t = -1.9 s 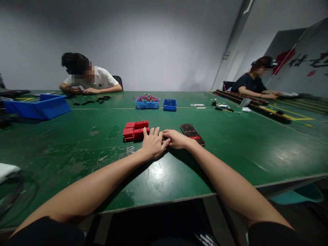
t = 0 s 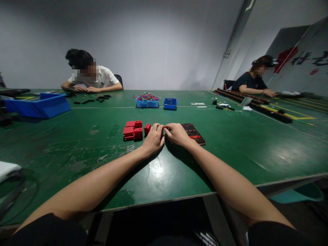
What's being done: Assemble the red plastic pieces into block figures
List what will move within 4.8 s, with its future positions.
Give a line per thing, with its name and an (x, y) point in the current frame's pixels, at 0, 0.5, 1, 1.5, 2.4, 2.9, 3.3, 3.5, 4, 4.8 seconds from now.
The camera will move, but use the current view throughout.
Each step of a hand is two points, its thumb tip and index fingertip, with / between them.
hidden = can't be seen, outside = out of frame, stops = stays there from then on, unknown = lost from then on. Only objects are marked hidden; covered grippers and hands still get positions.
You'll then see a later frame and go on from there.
red U-shaped plastic block: (148, 129) (155, 128) (162, 127) (165, 128) (164, 130) stops
left hand: (163, 137)/(165, 128) (161, 135)/(163, 126) (163, 135)/(165, 121) (168, 137)/(171, 131) (163, 128)/(165, 133) (162, 128)/(164, 134) (162, 129)/(164, 134) (162, 129)/(164, 134) (163, 129)/(164, 134) (164, 128)/(166, 134)
right hand: (165, 129)/(163, 130) (161, 130)/(160, 128) (165, 125)/(165, 121) (165, 130)/(164, 127) stops

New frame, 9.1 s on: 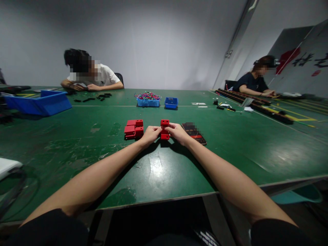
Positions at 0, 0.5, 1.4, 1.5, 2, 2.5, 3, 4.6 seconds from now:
left hand: (167, 128)/(166, 133) (163, 124)/(163, 129) (171, 134)/(166, 127) (172, 134)/(168, 130) (171, 134)/(166, 130) (167, 131)/(164, 125) (170, 132)/(166, 124) (166, 134)/(165, 127)
right hand: (164, 129)/(161, 126) (161, 125)/(158, 122) (174, 116)/(171, 120) (175, 115)/(172, 120) (176, 114)/(172, 119) (178, 113)/(169, 119) (175, 114)/(167, 123) (156, 137)/(154, 122)

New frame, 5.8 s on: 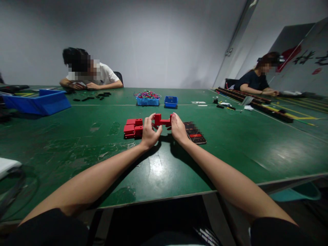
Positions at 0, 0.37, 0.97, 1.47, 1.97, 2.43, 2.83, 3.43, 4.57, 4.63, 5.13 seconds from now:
red U-shaped plastic block: (163, 121) (169, 125) (169, 129) (167, 131) (166, 133) (166, 133) (167, 133) (170, 132) (163, 137) stops
flat square red plastic block: (129, 128) (129, 128) (129, 129) (129, 129) (129, 128) (127, 114) (140, 122) (162, 134) hidden hidden hidden
left hand: (161, 126)/(156, 115) (165, 131)/(167, 118) (151, 114)/(148, 109) (139, 128)/(128, 122) (136, 128)/(128, 122) (133, 115)/(120, 108) unknown
right hand: (172, 115)/(169, 114) (172, 117)/(173, 119) (165, 124)/(171, 121) (161, 131)/(167, 120) (160, 134)/(165, 121) (160, 131)/(164, 122) (161, 129)/(164, 123) (162, 126)/(166, 121) (157, 131)/(158, 128) (156, 131)/(158, 128) (161, 132)/(161, 131)

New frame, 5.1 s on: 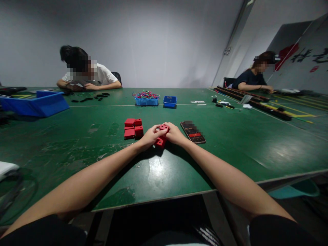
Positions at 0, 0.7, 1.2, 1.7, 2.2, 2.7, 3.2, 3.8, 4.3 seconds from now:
flat square red plastic block: hidden (168, 135) (170, 129) (167, 118) (170, 118) (170, 120) (169, 120) (165, 122) (164, 120)
left hand: (167, 129)/(165, 127) (163, 125)/(158, 125) (160, 124)/(157, 124) (159, 123)/(158, 125) stops
right hand: (160, 132)/(160, 131) (165, 137)/(163, 129) (171, 134)/(170, 128) (166, 124)/(166, 115) (172, 109)/(167, 119) (172, 113)/(168, 121) (173, 110)/(167, 122) (166, 116)/(165, 121) (164, 122)/(166, 118)

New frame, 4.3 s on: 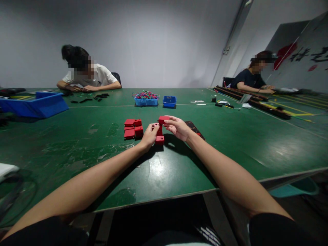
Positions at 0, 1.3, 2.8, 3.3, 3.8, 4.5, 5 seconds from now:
flat square red plastic block: (164, 120) (169, 119) (163, 122) (163, 122) (166, 120) (164, 128) (165, 127)
right hand: (164, 121)/(166, 118) (173, 110)/(168, 120) (164, 124)/(162, 121) (165, 123)/(162, 122) (165, 119)/(166, 120) (162, 122)/(168, 125) (164, 118)/(162, 125)

